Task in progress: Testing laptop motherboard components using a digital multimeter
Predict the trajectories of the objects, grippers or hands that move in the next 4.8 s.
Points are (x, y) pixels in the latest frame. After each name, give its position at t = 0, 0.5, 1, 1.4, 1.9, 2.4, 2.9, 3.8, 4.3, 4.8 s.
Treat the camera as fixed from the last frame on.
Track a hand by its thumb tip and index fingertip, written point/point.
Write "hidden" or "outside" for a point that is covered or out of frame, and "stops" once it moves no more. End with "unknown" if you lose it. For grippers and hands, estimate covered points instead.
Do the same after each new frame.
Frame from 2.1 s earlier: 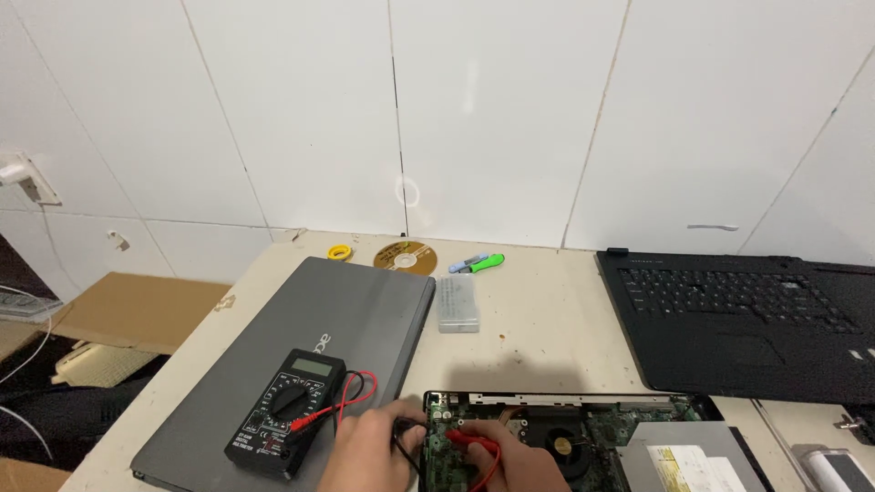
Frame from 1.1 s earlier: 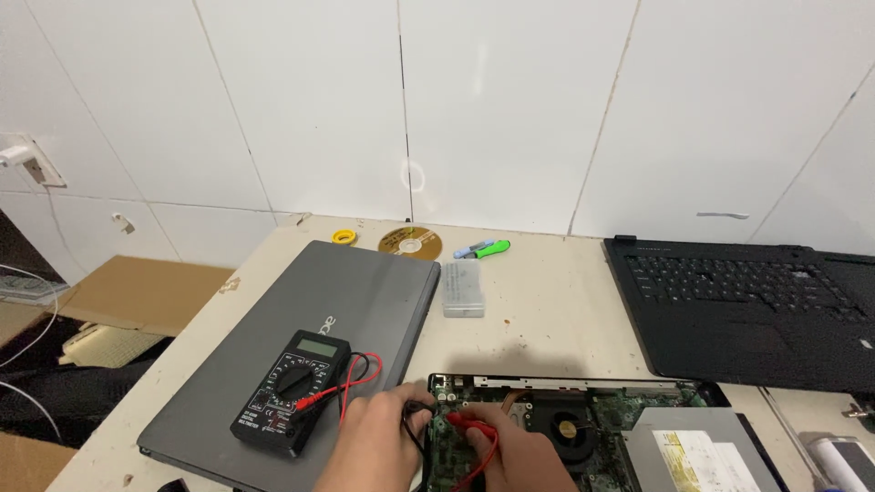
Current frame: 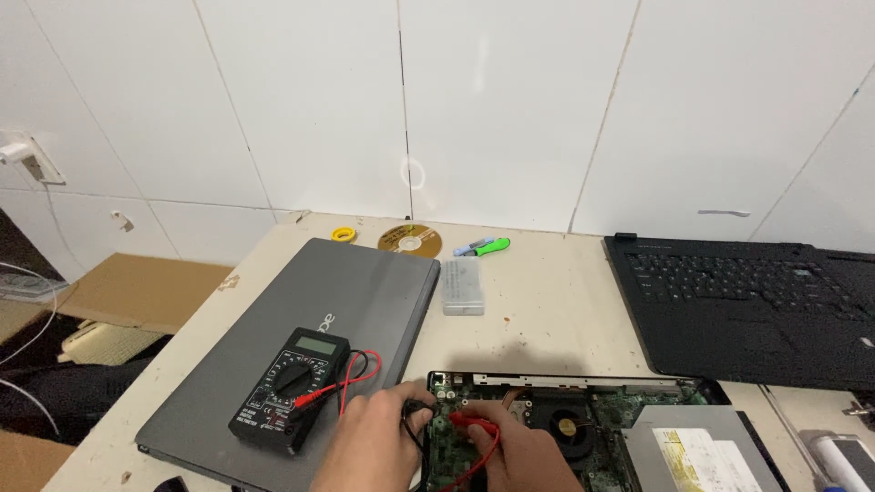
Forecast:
red multimeter probe: (465, 420) (465, 418) (465, 419) (465, 418) (466, 419) (466, 421) (473, 419) (487, 416) (488, 420) (488, 424)
black multimeter probe: (414, 406) (415, 405) (416, 405) (416, 405) (416, 407) (415, 408) (416, 409) (426, 406) (436, 413) (442, 417)
left hand: (423, 418)/(432, 403) (422, 415)/(433, 401) (422, 417)/(432, 404) (422, 416)/(431, 402) (422, 417)/(434, 406) (421, 421)/(438, 410) (419, 419)/(438, 413) (434, 412)/(439, 403) (433, 421)/(445, 418) (433, 427)/(448, 421)
right hand: (471, 424)/(465, 408) (474, 421)/(465, 406) (472, 423)/(461, 407) (472, 423)/(462, 407) (472, 425)/(462, 408) (472, 427)/(461, 412) (483, 423)/(469, 408) (501, 414)/(483, 415) (503, 421)/(482, 423) (503, 423)/(485, 424)

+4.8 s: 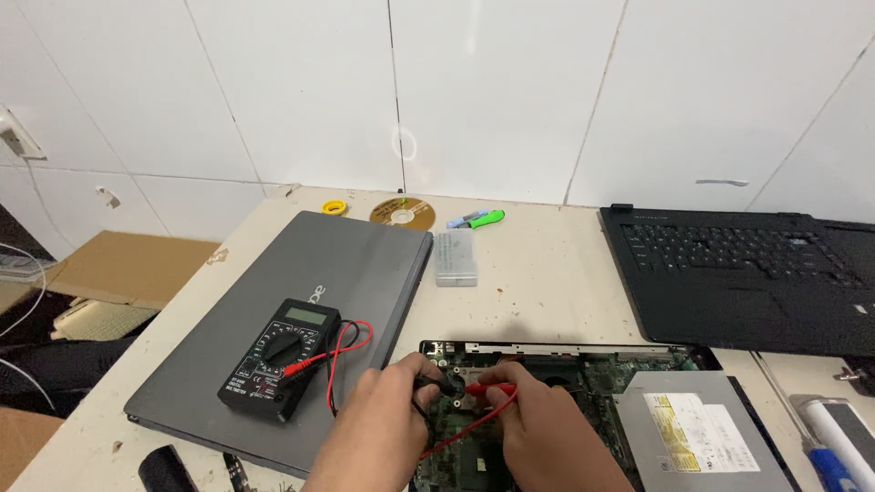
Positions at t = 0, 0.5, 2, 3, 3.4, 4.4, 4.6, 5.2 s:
red multimeter probe: (479, 390) (481, 391) (503, 419) (483, 377) (477, 388) stops
black multimeter probe: (432, 383) (433, 388) (440, 427) (415, 383) (431, 386) (437, 384) stops
left hand: (423, 393)/(438, 387) (418, 401)/(435, 399) (441, 436)/(452, 437) (407, 396)/(420, 398) (411, 397)/(428, 397) (423, 395)/(434, 386) (413, 399)/(435, 391) (421, 398)/(432, 388)
right hand: (493, 388)/(476, 390) (500, 374)/(484, 391) (493, 381)/(506, 424) (501, 369)/(489, 381) (492, 377)/(479, 380) stops

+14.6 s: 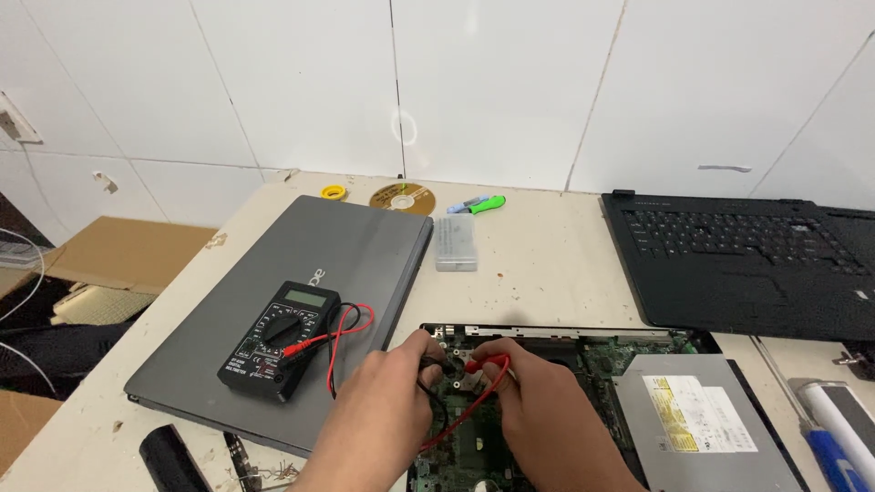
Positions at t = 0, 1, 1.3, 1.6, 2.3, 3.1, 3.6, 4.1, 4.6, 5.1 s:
left hand: (418, 376)/(431, 370) (427, 377)/(439, 373) (407, 388)/(435, 369) (401, 395)/(433, 366) (414, 380)/(436, 370) (405, 391)/(435, 371) (400, 386)/(421, 366) (410, 376)/(424, 358) (404, 381)/(425, 358) (410, 376)/(426, 361)
right hand: (494, 367)/(472, 368) (496, 369)/(471, 367) (490, 367)/(472, 369) (495, 369)/(470, 368) (493, 367)/(471, 369) (494, 366)/(470, 369) (492, 366)/(471, 369) (476, 371)/(461, 360) stops

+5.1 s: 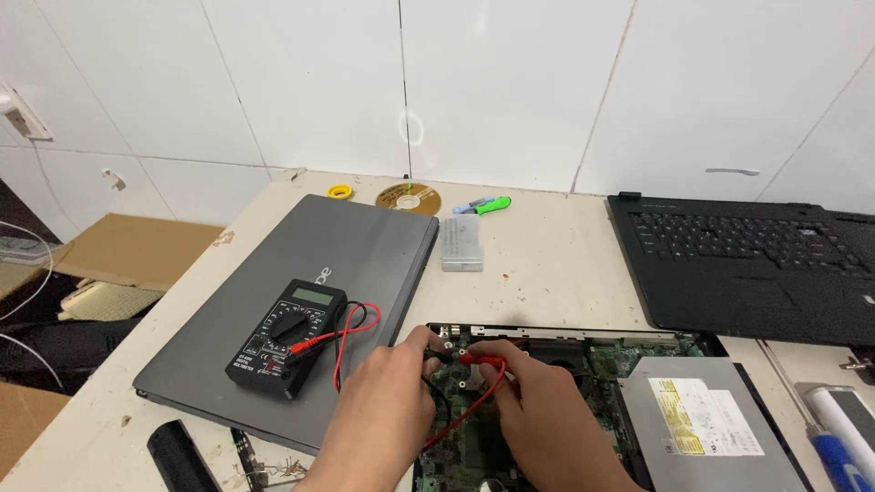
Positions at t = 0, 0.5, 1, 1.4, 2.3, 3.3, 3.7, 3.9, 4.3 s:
left hand: (418, 375)/(434, 360) (404, 387)/(434, 359) (409, 382)/(434, 359) (402, 391)/(434, 364) (421, 376)/(437, 360) (404, 391)/(436, 360) (409, 384)/(434, 362) (416, 383)/(437, 357) (424, 375)/(434, 358)

